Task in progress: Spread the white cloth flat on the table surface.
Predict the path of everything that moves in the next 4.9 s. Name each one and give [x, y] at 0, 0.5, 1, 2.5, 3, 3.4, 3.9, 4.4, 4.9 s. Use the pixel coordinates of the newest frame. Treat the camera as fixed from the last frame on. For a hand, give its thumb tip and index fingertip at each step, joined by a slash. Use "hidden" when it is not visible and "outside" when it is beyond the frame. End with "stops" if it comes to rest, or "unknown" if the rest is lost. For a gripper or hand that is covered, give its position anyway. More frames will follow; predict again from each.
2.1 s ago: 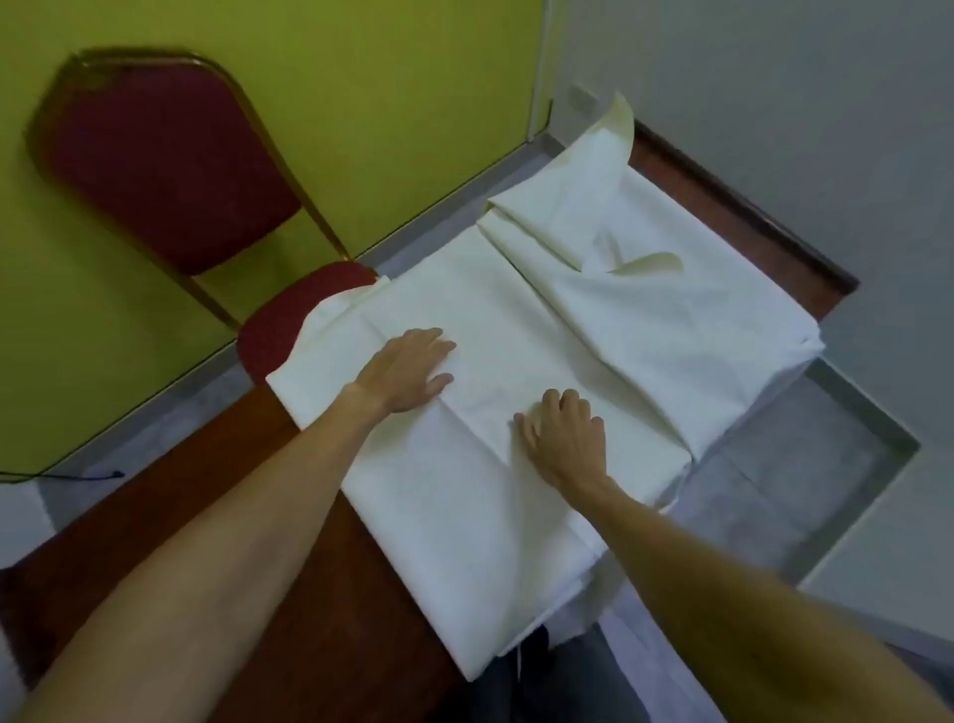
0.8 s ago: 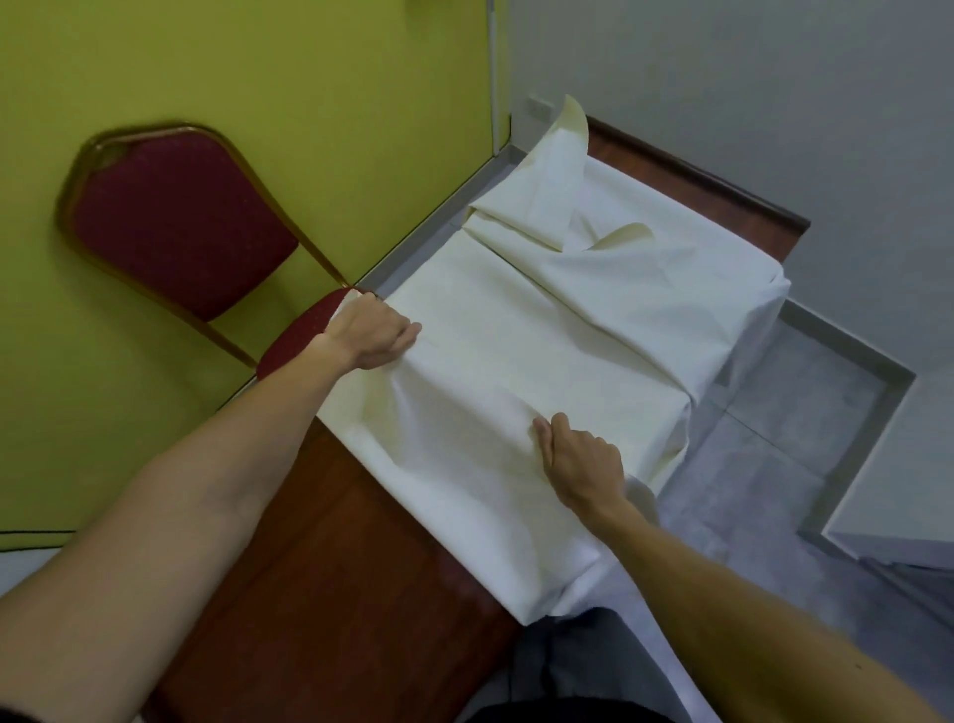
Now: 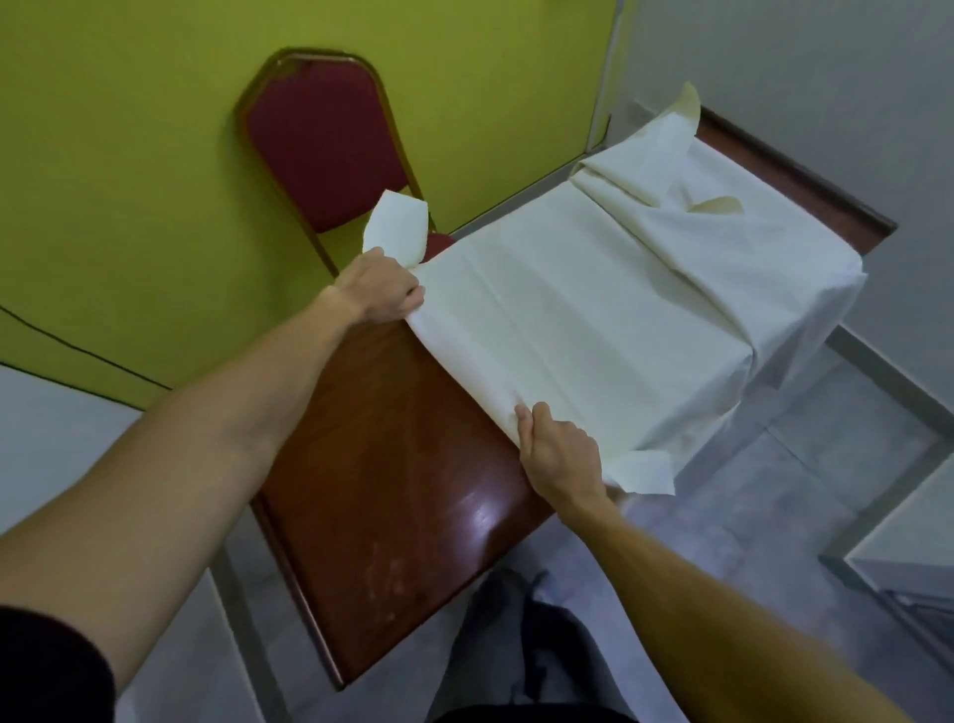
white cloth: [619, 291] [576, 314] [499, 341] [487, 344] [446, 346] [439, 355] [408, 360] [370, 387] [354, 397]
left hand: [419, 283]/[387, 300] [345, 330]/[312, 349] [321, 384]/[295, 392] [354, 438]/[380, 394] [265, 446]/[305, 409] [279, 409]/[280, 409] [264, 428]/[254, 423] [217, 464]/[209, 457] [192, 481]/[188, 477]
right hand: [522, 410]/[540, 432] [441, 463]/[462, 485] [373, 520]/[394, 542] [386, 510]/[446, 506] [320, 583]/[372, 576] [350, 576]/[356, 593] [328, 593]/[330, 627] [279, 630]/[275, 666] [247, 649]/[243, 685]

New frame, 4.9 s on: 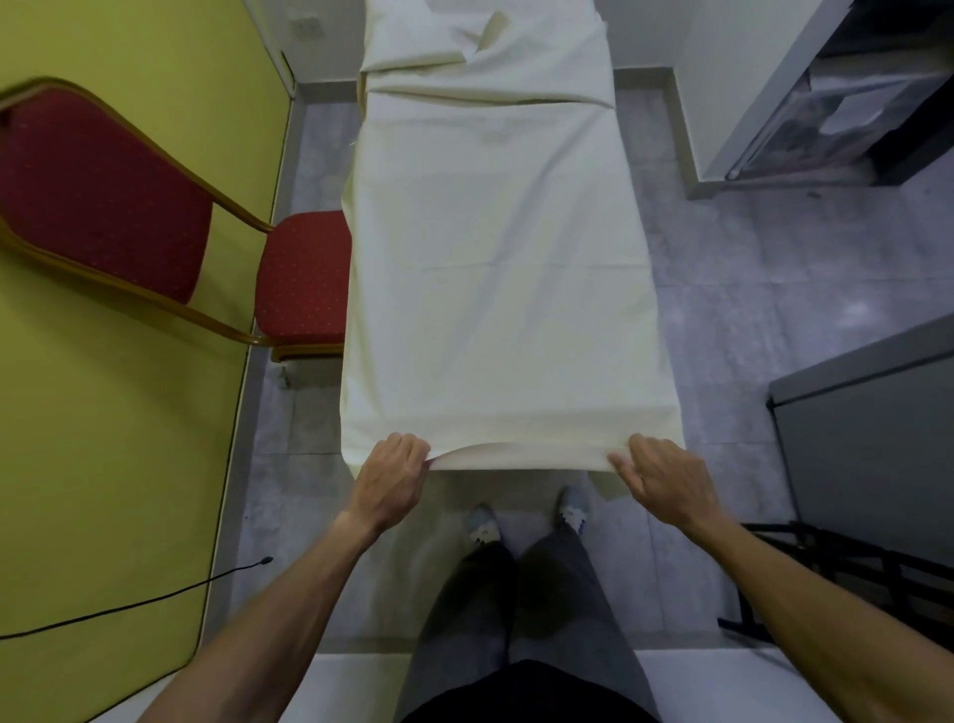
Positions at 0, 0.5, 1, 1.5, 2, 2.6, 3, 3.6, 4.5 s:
white cloth: [499, 201] [496, 202] [493, 209] [497, 223] [499, 223] [496, 227] [497, 221] [500, 225] [497, 229]
left hand: [427, 452]/[416, 462] [423, 387]/[401, 353] [417, 377]/[394, 334] [418, 411]/[387, 369] [419, 364]/[391, 327] [447, 387]/[415, 347] [449, 380]/[418, 339] [455, 405]/[421, 366] [345, 445]/[343, 411]
right hand: [616, 452]/[641, 468] [580, 342]/[600, 325] [586, 358]/[608, 317] [601, 395]/[631, 357] [584, 351]/[609, 311] [614, 354]/[633, 308] [567, 370]/[594, 328] [583, 391]/[609, 348] [682, 422]/[677, 403]

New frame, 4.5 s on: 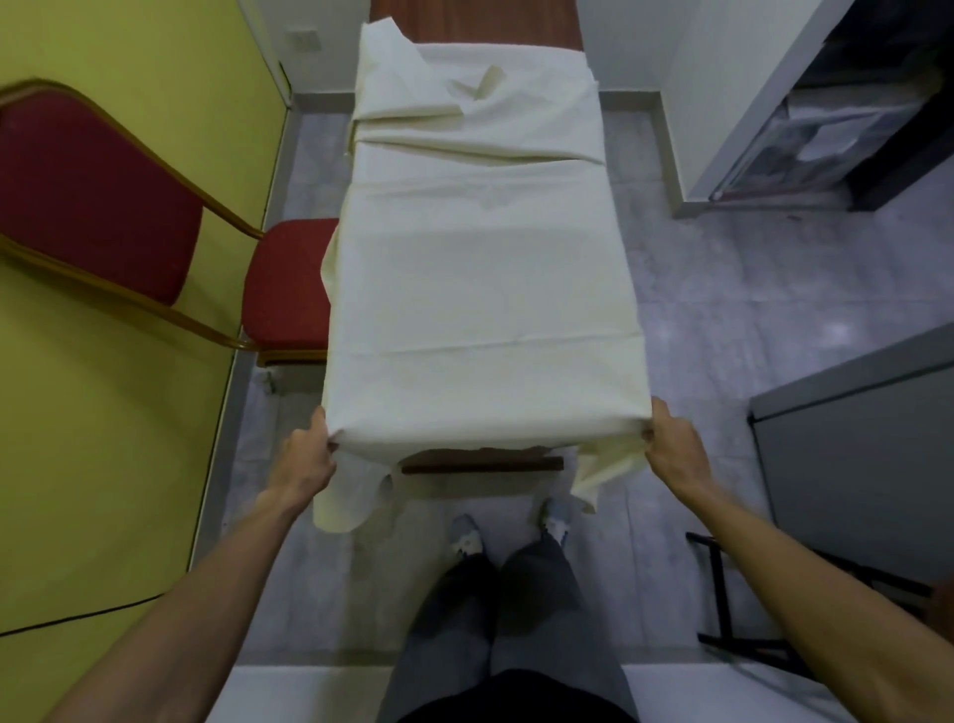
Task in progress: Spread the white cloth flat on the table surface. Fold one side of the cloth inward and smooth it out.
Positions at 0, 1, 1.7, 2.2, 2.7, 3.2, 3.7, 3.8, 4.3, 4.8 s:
white cloth: [481, 241] [483, 246] [482, 239] [480, 239] [481, 230] [481, 230] [481, 230] [481, 230] [494, 221] [492, 216]
left hand: [324, 450]/[323, 416] [332, 448]/[328, 398] [438, 371]/[410, 333] [430, 373]/[403, 335] [516, 348]/[477, 311] [647, 318]/[574, 314] [647, 317]/[584, 337] [635, 311]/[585, 341] [602, 333]/[562, 351] [598, 293]/[560, 321]
right hand: [657, 433]/[652, 414] [628, 430]/[636, 372] [528, 359]/[554, 322] [568, 362]/[600, 327] [630, 331]/[655, 299] [731, 249]/[717, 223] [642, 280]/[615, 252] [635, 277]/[599, 259] [598, 273]/[561, 268] [569, 210]/[536, 205]

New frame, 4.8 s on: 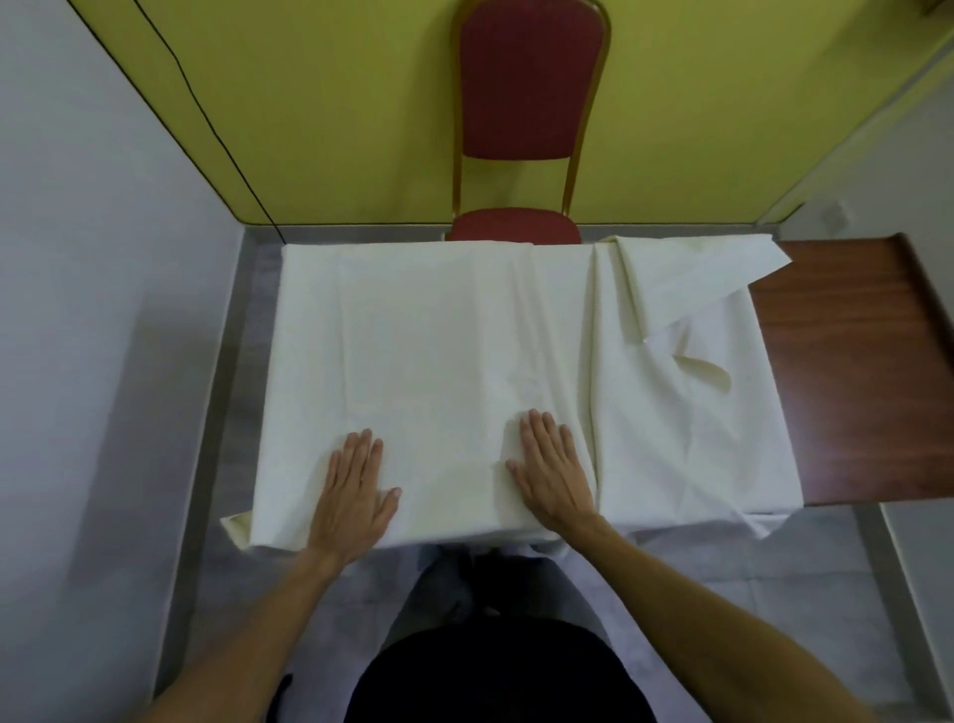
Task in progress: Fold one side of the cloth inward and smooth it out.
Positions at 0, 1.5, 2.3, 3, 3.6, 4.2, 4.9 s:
white cloth: [525, 385] [572, 384] [569, 385] [565, 381] [574, 379] [572, 381] [566, 384]
left hand: [397, 488]/[376, 448] [529, 449]/[501, 411] [435, 464]/[403, 426] [505, 379]/[475, 344] [509, 344]/[470, 317] [509, 269]/[481, 246] [537, 308]/[510, 283]
right hand: [513, 461]/[529, 427] [583, 436]/[598, 397] [586, 440]/[599, 403] [601, 379]/[619, 349] [630, 351]/[644, 318] [587, 265]/[597, 238] [595, 293]/[614, 262]

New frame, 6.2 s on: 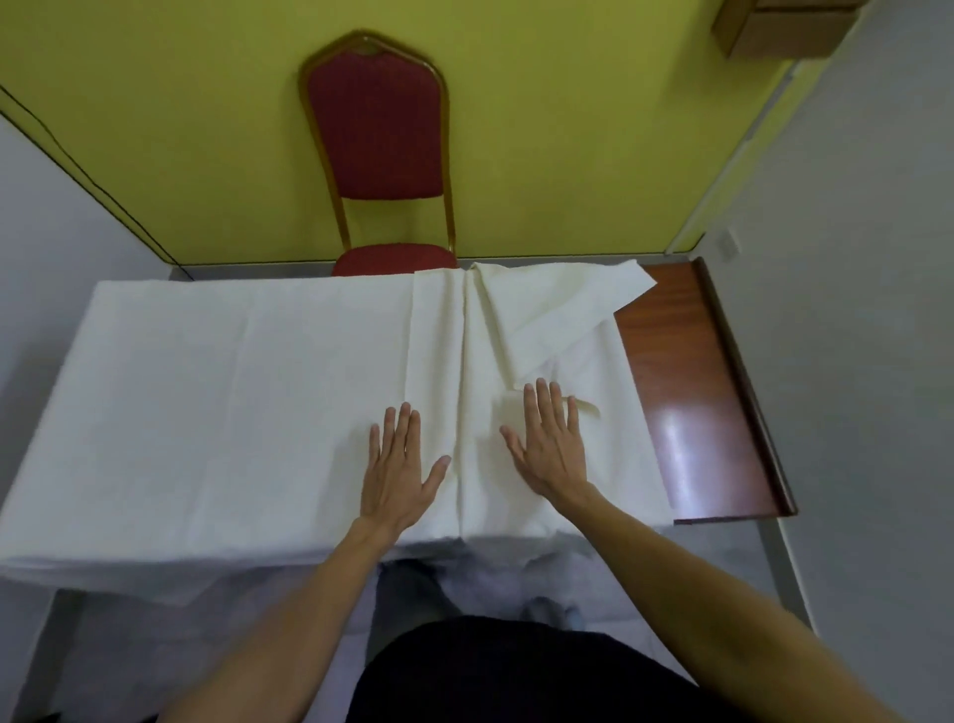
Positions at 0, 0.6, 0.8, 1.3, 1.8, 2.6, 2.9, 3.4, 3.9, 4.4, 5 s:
white cloth: [350, 410] [350, 410] [350, 410] [370, 415] [407, 393] [454, 382] [460, 385] [504, 376] [489, 389] [475, 400] [488, 388]
left hand: [444, 454]/[410, 416] [564, 479]/[515, 445] [584, 481]/[528, 459] [592, 450]/[543, 447] [591, 456]/[560, 447] [745, 443]/[703, 447] [772, 435]/[733, 447] [813, 419]/[771, 442] [735, 386]/[695, 413] [685, 387]/[649, 408] [741, 386]/[708, 393]
right hand: [508, 426]/[533, 390] [578, 385]/[584, 347] [587, 374]/[587, 335] [554, 351]/[534, 318] [580, 310]/[561, 312] [666, 279]/[664, 283] [665, 266]/[665, 268] [725, 270]/[720, 264] [705, 324]/[659, 318] [664, 327]/[628, 321] [707, 312]/[676, 320]

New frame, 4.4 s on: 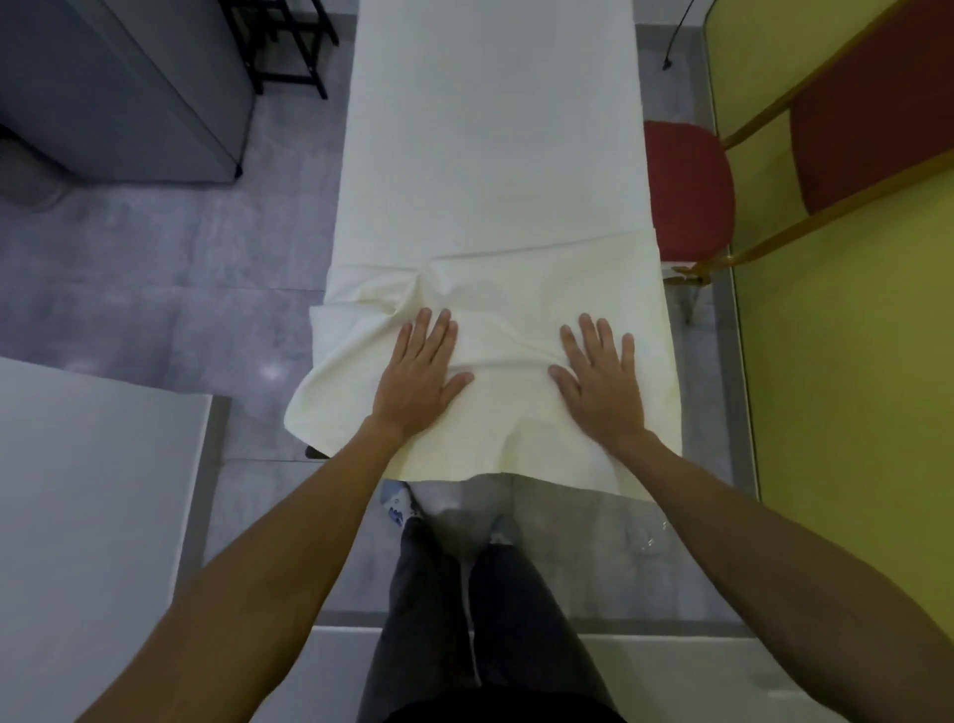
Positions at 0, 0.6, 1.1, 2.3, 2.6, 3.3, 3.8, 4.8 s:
left hand: [468, 371]/[447, 326] [459, 431]/[462, 406] [451, 512]/[453, 481] [350, 389]/[350, 371] [316, 433]/[312, 411] [302, 480]/[294, 438] [395, 465]/[376, 407] [402, 435]/[379, 384]
right hand: [556, 368]/[569, 331] [572, 420]/[568, 393] [571, 509]/[570, 475] [556, 360]/[562, 348] [572, 379]/[571, 356] [592, 398]/[592, 374] [534, 477]/[536, 408] [589, 420]/[611, 382]

